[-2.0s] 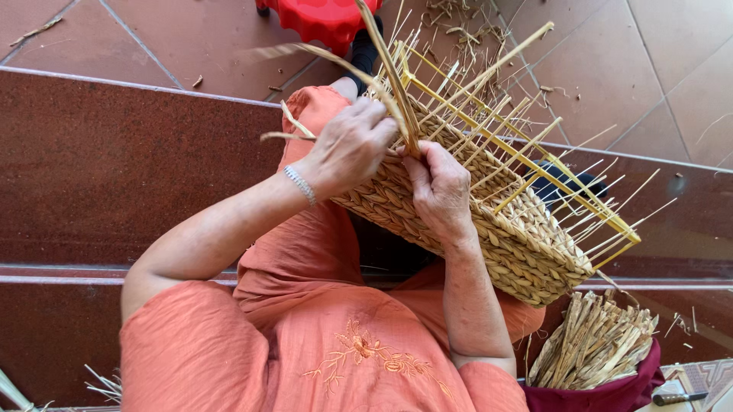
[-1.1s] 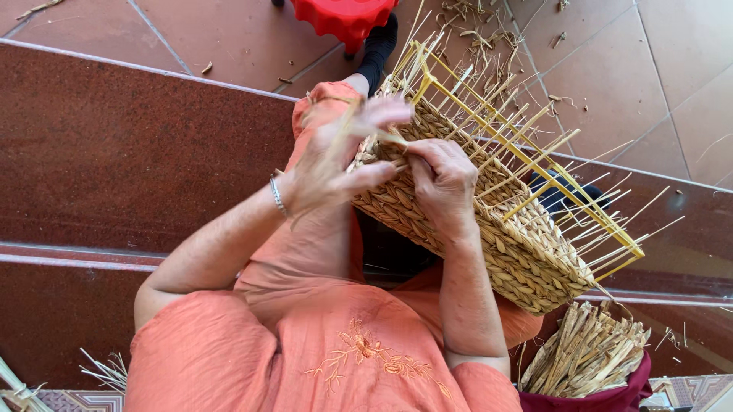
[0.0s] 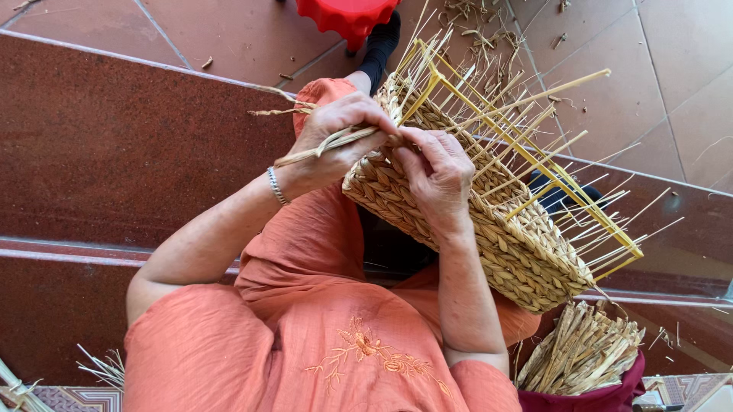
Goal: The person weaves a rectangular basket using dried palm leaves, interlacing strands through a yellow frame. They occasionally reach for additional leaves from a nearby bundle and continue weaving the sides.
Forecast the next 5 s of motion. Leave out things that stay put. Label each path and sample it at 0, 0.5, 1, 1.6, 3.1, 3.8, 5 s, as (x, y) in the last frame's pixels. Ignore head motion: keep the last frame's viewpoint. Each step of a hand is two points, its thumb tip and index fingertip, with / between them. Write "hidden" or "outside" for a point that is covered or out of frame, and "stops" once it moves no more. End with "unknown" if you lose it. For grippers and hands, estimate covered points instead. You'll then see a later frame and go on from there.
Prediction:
woven rectangular basket with yellow frame: (487, 190) (487, 190) (487, 193) (496, 201) (489, 201) (491, 199) (492, 205)
left hand: (389, 140)/(392, 129) (413, 106)/(432, 88) (379, 99)/(393, 87) (386, 128)/(386, 126) (393, 110)/(387, 82) (406, 108)/(410, 112) (401, 111)/(391, 114)
right hand: (401, 150)/(405, 130) (412, 120)/(416, 107) (435, 147)/(437, 138) (436, 157)/(420, 152) (397, 161)/(410, 182) (432, 116)/(424, 109) (458, 239)/(473, 253)

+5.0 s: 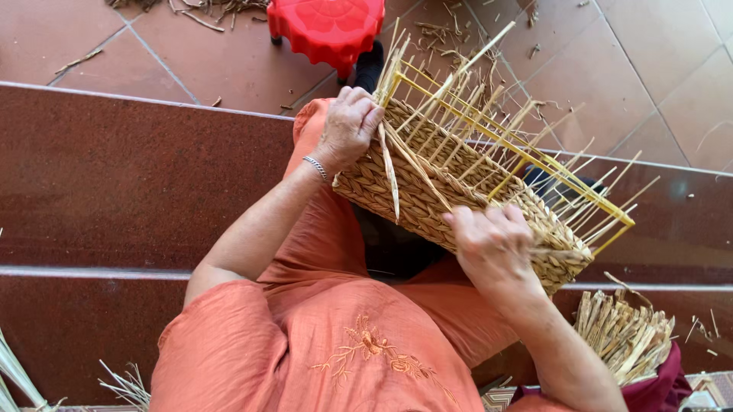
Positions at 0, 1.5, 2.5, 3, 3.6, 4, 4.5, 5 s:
woven rectangular basket with yellow frame: (475, 183) (479, 177) (452, 178) (454, 177) (492, 186) (483, 180) stops
dried palm leaf strand: hidden hidden hidden (608, 309) (413, 134) (402, 141) (451, 175) (453, 153)
left hand: (383, 111)/(375, 116) (390, 137)/(396, 130) (377, 104)/(372, 102) (371, 108)/(369, 105) (376, 139)/(379, 136) (382, 144)/(387, 138) (405, 118)/(414, 110) (400, 163)/(414, 151)
right hand: (446, 216)/(463, 228) (414, 137)/(436, 144) (589, 309)/(598, 309) (611, 306)/(615, 310) (422, 141)/(434, 146) (400, 137)/(411, 144) (402, 161)/(410, 162) (460, 132)/(460, 127)

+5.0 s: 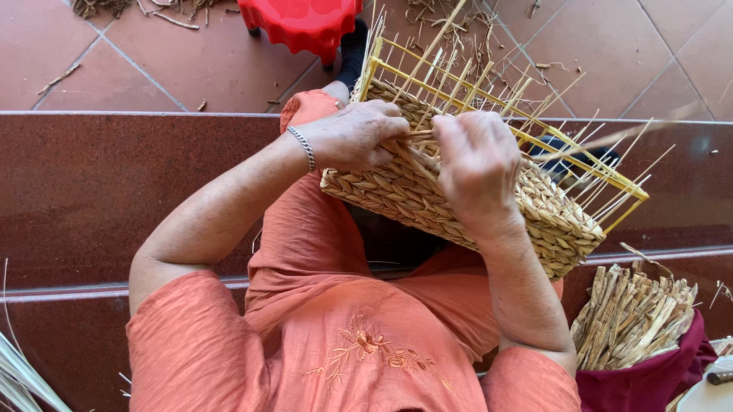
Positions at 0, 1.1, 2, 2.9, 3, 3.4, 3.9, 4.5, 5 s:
woven rectangular basket with yellow frame: (475, 166) (480, 165) (478, 162) (485, 165) (486, 167) (484, 163) (483, 163) (485, 168) (457, 173)
left hand: (388, 157)/(402, 142) (400, 125)/(402, 119) (410, 165)/(403, 149) (408, 119)/(435, 76) (416, 120)/(442, 88) (417, 143)/(440, 134) (437, 144)/(442, 130) (423, 136)/(424, 128) (402, 126)/(402, 116)
right hand: (445, 122)/(444, 116) (405, 173)/(440, 139) (433, 157)/(445, 159) (436, 169)/(461, 164) (417, 181)/(446, 177) (464, 155)/(474, 146) (470, 163)/(467, 177) (451, 171)/(467, 180) (635, 286)/(636, 288)

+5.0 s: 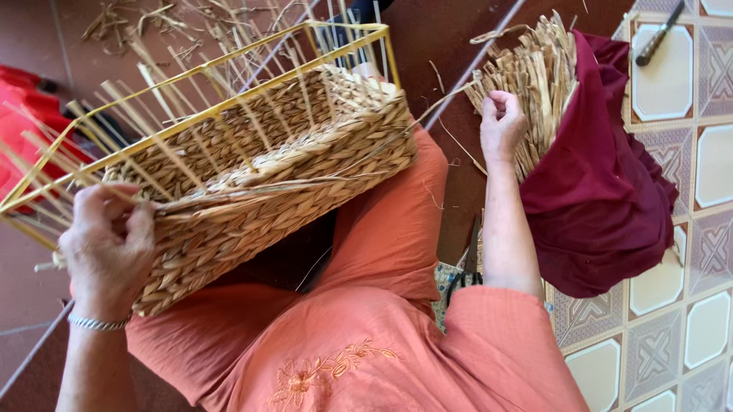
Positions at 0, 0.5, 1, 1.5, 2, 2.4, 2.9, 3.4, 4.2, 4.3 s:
woven rectangular basket with yellow frame: (246, 172) (246, 167) (240, 158) (226, 166) (233, 162) (242, 155) (222, 164) (226, 164) (237, 162) (243, 169)
dried palm leaf strand: hidden (505, 98) (349, 163) (294, 187) (302, 182) (305, 169) (271, 186) (272, 188) (313, 181) (334, 198)
left hand: (141, 201)/(128, 196) (143, 205)/(134, 209) (165, 218)/(156, 217) (187, 237)/(177, 244) (170, 188)/(133, 164) (189, 177)/(187, 174) (215, 211)/(201, 201) (194, 217)/(182, 204) (172, 182)/(159, 165) (162, 187)/(152, 170)
right hand: (488, 85)/(491, 85) (492, 92)/(498, 93) (297, 171)/(307, 166) (185, 209)/(202, 204) (213, 197)/(212, 189) (236, 203)/(234, 200) (209, 165)/(216, 164) (212, 175)/(236, 161) (416, 142)/(432, 147) (452, 141)/(471, 151)

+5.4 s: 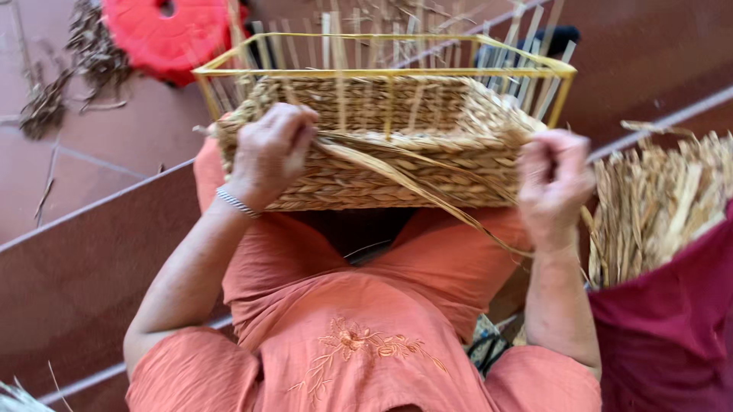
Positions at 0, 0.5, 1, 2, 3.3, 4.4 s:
dried palm leaf strand: (418, 192) (439, 166) (439, 173) hidden hidden hidden
left hand: (311, 127)/(310, 119) (311, 167)/(309, 159) (323, 122)/(319, 100) (360, 161)/(346, 141) (366, 124)/(370, 119) (359, 145)/(358, 136)
right hand: (533, 138)/(537, 144) (337, 141)/(354, 144) (345, 142)/(347, 134) (389, 135)/(406, 141) (391, 173)/(393, 156) (381, 132)/(403, 133)

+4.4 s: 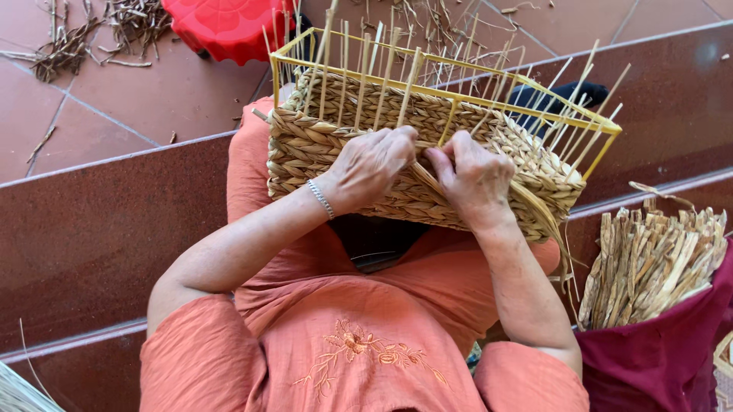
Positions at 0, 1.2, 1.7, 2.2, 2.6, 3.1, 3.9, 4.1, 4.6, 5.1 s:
bundle of thin pale sticks: (17, 393) (17, 393) outside outside outside outside (71, 169) (138, 112) (216, 124) (207, 132)
left hand: (405, 158)/(409, 150) (44, 403)/outside outside outside outside unknown

